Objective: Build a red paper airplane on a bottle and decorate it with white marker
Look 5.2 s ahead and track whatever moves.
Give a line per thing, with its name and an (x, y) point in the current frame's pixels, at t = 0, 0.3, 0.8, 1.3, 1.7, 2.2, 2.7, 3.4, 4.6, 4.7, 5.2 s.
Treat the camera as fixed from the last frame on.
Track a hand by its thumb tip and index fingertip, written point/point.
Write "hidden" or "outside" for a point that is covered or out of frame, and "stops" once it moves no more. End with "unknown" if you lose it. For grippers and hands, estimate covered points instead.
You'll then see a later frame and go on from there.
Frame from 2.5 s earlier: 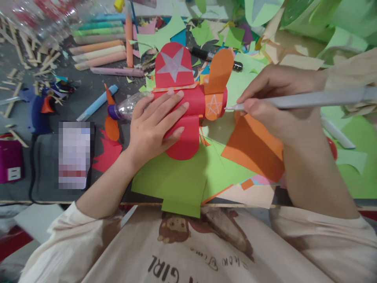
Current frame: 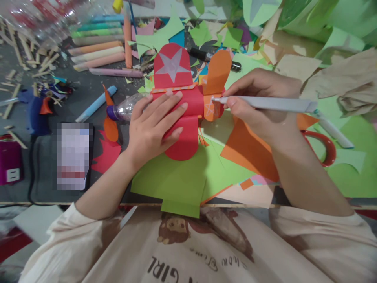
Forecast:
white marker: (266, 103) (268, 104) (266, 103) (268, 104) (265, 106) (256, 110) (258, 110) (261, 108) stops
right hand: (223, 102)/(224, 107) (221, 103)/(226, 109) (223, 103)/(226, 108) (222, 104)/(226, 110) (221, 106)/(226, 112) (217, 110)/(219, 114) (215, 111)/(219, 115) (217, 111)/(220, 115) (221, 108)/(225, 115) stops

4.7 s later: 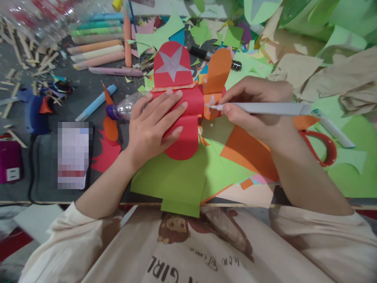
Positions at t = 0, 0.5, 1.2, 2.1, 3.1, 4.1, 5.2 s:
white marker: (263, 108) (264, 107) (264, 108) (268, 106) (272, 103) stops
right hand: (219, 110)/(223, 116) (220, 108)/(225, 114) (220, 110)/(227, 117) (223, 106)/(229, 116) (227, 106)/(232, 114) (228, 104)/(235, 112) (222, 100)/(233, 112)

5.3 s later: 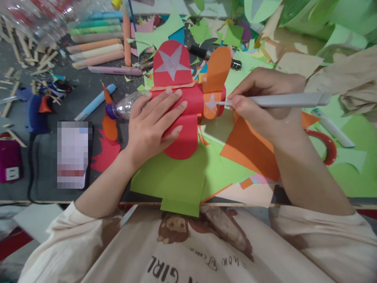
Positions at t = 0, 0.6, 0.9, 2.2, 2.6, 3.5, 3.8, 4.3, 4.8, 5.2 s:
white marker: (274, 101) (259, 121) (237, 121) (236, 120) (236, 121) (242, 122) (250, 127) (256, 126) (273, 89) (268, 92)
left hand: (178, 126)/(188, 103) (182, 128)/(183, 101) (179, 127)/(185, 95) (178, 127)/(182, 97) (178, 127)/(185, 95) (179, 127)/(184, 96) (178, 127)/(184, 96) (173, 125)/(182, 105) stops
right hand: (223, 100)/(233, 112) (235, 108)/(230, 104) (221, 117)/(220, 112) (220, 115)/(214, 113) (219, 115)/(216, 111) (227, 115)/(222, 112) (235, 119)/(234, 112) (240, 117)/(235, 109) (223, 89)/(231, 104) (220, 95)/(227, 109)

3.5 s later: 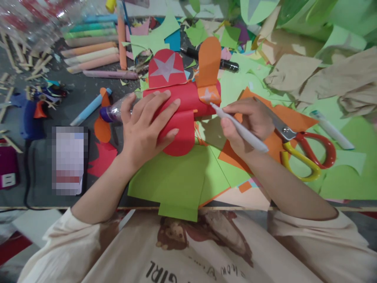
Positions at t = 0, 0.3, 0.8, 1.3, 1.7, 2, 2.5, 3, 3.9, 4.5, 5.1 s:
red paper and bottle airplane: (168, 102) (169, 103) (169, 107) (171, 107) (169, 106) (169, 106) (168, 106) (168, 106) (173, 107) (184, 99) (176, 88)
white marker: (239, 127) (247, 133) (253, 132) (269, 96) (264, 98) (266, 98) (266, 99) (270, 97) (325, 97) (273, 115) (271, 121)
left hand: (176, 131)/(180, 101) (175, 131)/(180, 101) (170, 130)/(179, 109) (172, 129)/(181, 106) (172, 129)/(180, 107) (171, 129)/(179, 106) (172, 129)/(180, 106) (171, 129)/(179, 105) (178, 135)/(184, 109) (187, 137)/(198, 109) (188, 137)/(201, 118)
right hand: (224, 119)/(218, 117) (232, 124)/(231, 117) (237, 122)/(231, 115) (218, 96)/(227, 110) (216, 101)/(224, 114) (216, 100)/(225, 111) (215, 101)/(224, 113) (219, 98)/(226, 111) (337, 64)/(280, 74) (254, 98)/(257, 88) (249, 108)/(253, 97)

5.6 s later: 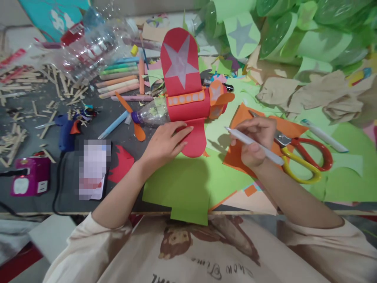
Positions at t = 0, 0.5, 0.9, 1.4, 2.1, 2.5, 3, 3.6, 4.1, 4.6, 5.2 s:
red paper and bottle airplane: (185, 104) (192, 109) (193, 109) (196, 111) stops
white marker: (254, 145) (246, 153) (225, 147) (230, 149) (212, 141) (210, 142) (208, 144) (214, 143) (232, 140) (245, 141) (238, 141)
left hand: (186, 142)/(191, 129) (193, 152)/(197, 135) (190, 149)/(193, 134) (191, 150)/(187, 131) (194, 152)/(186, 133) (192, 151)/(185, 133) (191, 151)/(185, 133) stops
right hand: (248, 145)/(245, 127) (231, 150)/(226, 148) (210, 148)/(201, 140) (218, 153)/(203, 140) (196, 139)/(200, 139) (195, 141)/(198, 143) (194, 142)/(198, 145) (201, 141)/(206, 145) (215, 138)/(218, 143) (226, 136)/(227, 141) (219, 138)/(222, 141)

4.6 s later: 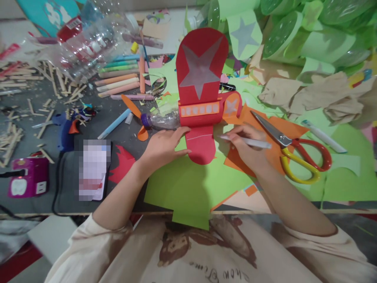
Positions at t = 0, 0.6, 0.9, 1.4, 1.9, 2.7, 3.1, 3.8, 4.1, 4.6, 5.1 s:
white marker: (247, 141) (240, 142) (237, 144) (228, 155) (221, 165) (237, 149) (223, 140) (221, 142) (221, 147) (218, 158) (218, 150)
right hand: (228, 136)/(229, 141) (221, 139)/(223, 142) (219, 140)/(222, 144) (210, 150)/(215, 158) (205, 158)/(207, 166) (215, 143)/(215, 149) (214, 141)/(205, 135) (211, 143)/(202, 139) (210, 146)/(201, 143) (208, 156)/(201, 159) (208, 153)/(199, 151)

